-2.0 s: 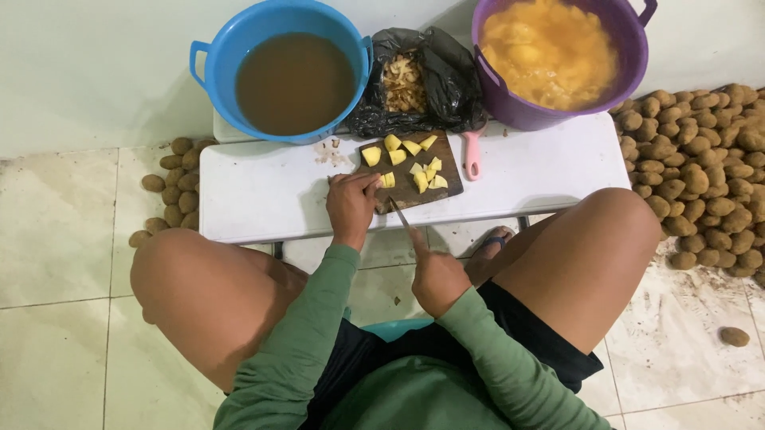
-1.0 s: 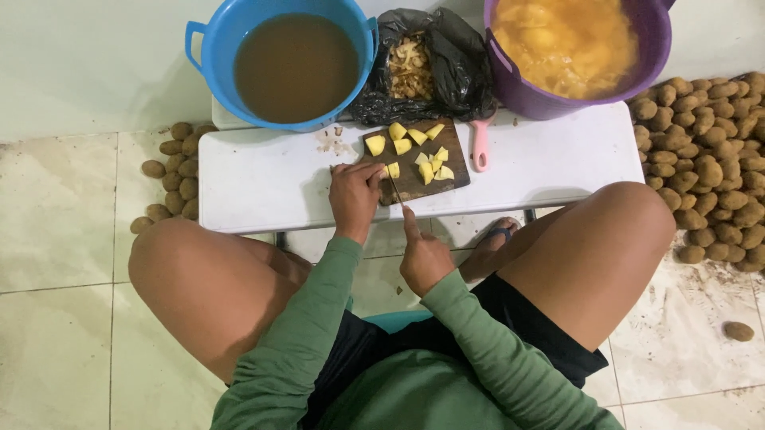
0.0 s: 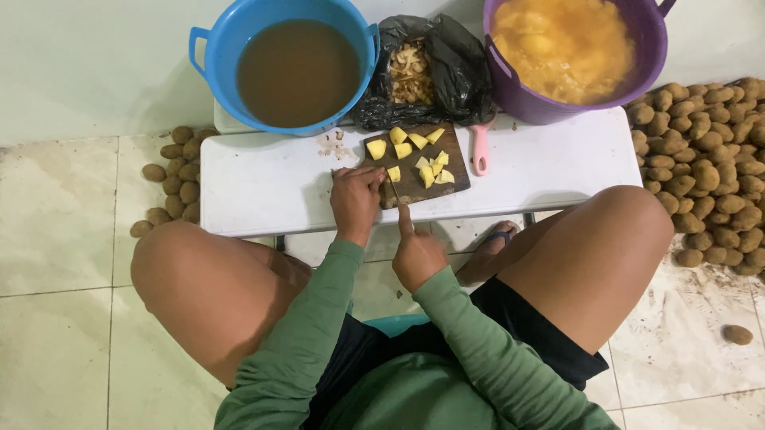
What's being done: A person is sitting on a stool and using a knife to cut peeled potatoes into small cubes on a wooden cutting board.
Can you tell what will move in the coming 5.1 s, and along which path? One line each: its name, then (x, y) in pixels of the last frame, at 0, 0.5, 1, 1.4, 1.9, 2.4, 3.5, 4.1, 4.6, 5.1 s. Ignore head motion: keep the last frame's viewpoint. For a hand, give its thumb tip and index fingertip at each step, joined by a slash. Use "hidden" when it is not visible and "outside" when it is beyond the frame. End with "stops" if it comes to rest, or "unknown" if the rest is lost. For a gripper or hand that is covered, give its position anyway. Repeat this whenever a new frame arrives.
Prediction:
right hand: (408, 248)/(406, 204) (420, 265)/(412, 220) (416, 250)/(412, 213) (407, 249)/(404, 205) (418, 266)/(410, 223) (415, 256)/(410, 214) (421, 262)/(414, 224) (406, 252)/(401, 206) (418, 267)/(410, 225) (411, 251)/(405, 213)

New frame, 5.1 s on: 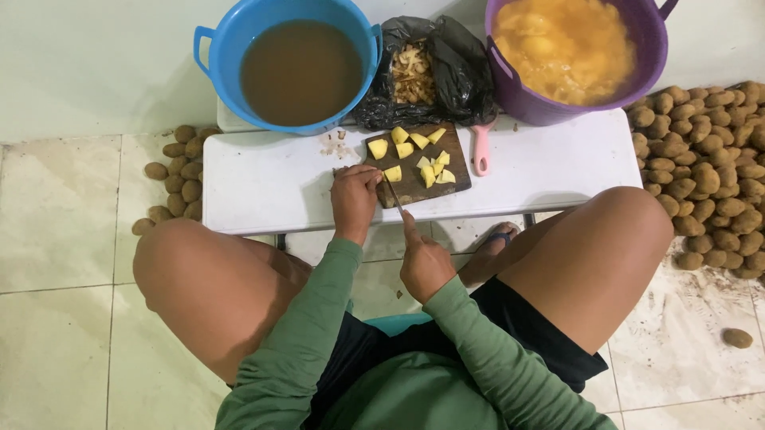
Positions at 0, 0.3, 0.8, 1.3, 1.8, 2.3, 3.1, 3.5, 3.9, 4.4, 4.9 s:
small kitchen knife: (397, 201) (396, 200) (392, 196) (396, 206) (391, 197) (397, 212) (411, 190) (423, 202) (424, 195) (417, 200) (411, 205)
peeled potato chunk: (392, 174) (393, 174) (392, 174) (391, 174) (392, 175) (392, 174) (413, 174) stops
peeled potato chunk: (378, 148) (378, 148) (378, 148) (378, 148) (378, 148) (378, 148) (378, 148) (377, 150) (387, 153) (385, 167) (388, 162)
left hand: (378, 174)/(379, 172) (376, 176)/(377, 173) (376, 175)/(378, 172) (378, 176)/(377, 174) (373, 175)/(375, 172) (375, 175)/(376, 172) (364, 176)/(365, 169) (374, 158)/(364, 138) (384, 159)/(386, 146) (379, 161)/(391, 157) (384, 166)/(387, 154)
right hand: (412, 251)/(406, 212) (411, 249)/(406, 210) (406, 249)/(401, 205) (414, 259)/(408, 220) (401, 250)/(398, 206) (415, 268)/(408, 224) (422, 239)/(419, 200) (439, 240)/(434, 202) (440, 235)/(437, 199) (430, 237)/(426, 204) (431, 243)/(425, 210)

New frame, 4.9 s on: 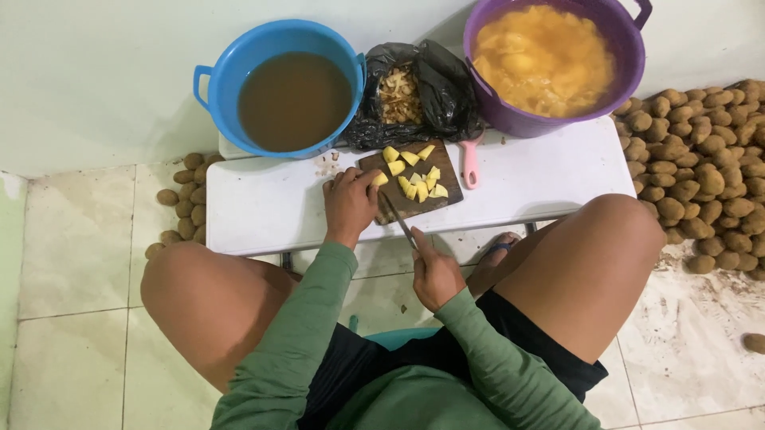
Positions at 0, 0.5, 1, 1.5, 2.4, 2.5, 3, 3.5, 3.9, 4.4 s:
small kitchen knife: (400, 221) (400, 208) (394, 205) (391, 201) (391, 206) (390, 204) (395, 218) (392, 210) (386, 204) (396, 219)
left hand: (374, 185)/(376, 173) (381, 193)/(379, 185) (380, 190)/(381, 184) (382, 189)/(381, 185) (379, 188)/(381, 186) (381, 190)/(381, 186) (384, 190)/(380, 191) stops
right hand: (421, 257)/(414, 225) (414, 251)/(408, 214) (406, 254)/(403, 215) (401, 248)/(400, 211) (399, 256)/(398, 217) (396, 251)/(396, 212) (408, 271)/(404, 231) (401, 263)/(401, 221) (391, 256)/(392, 213) (410, 272)/(406, 229)

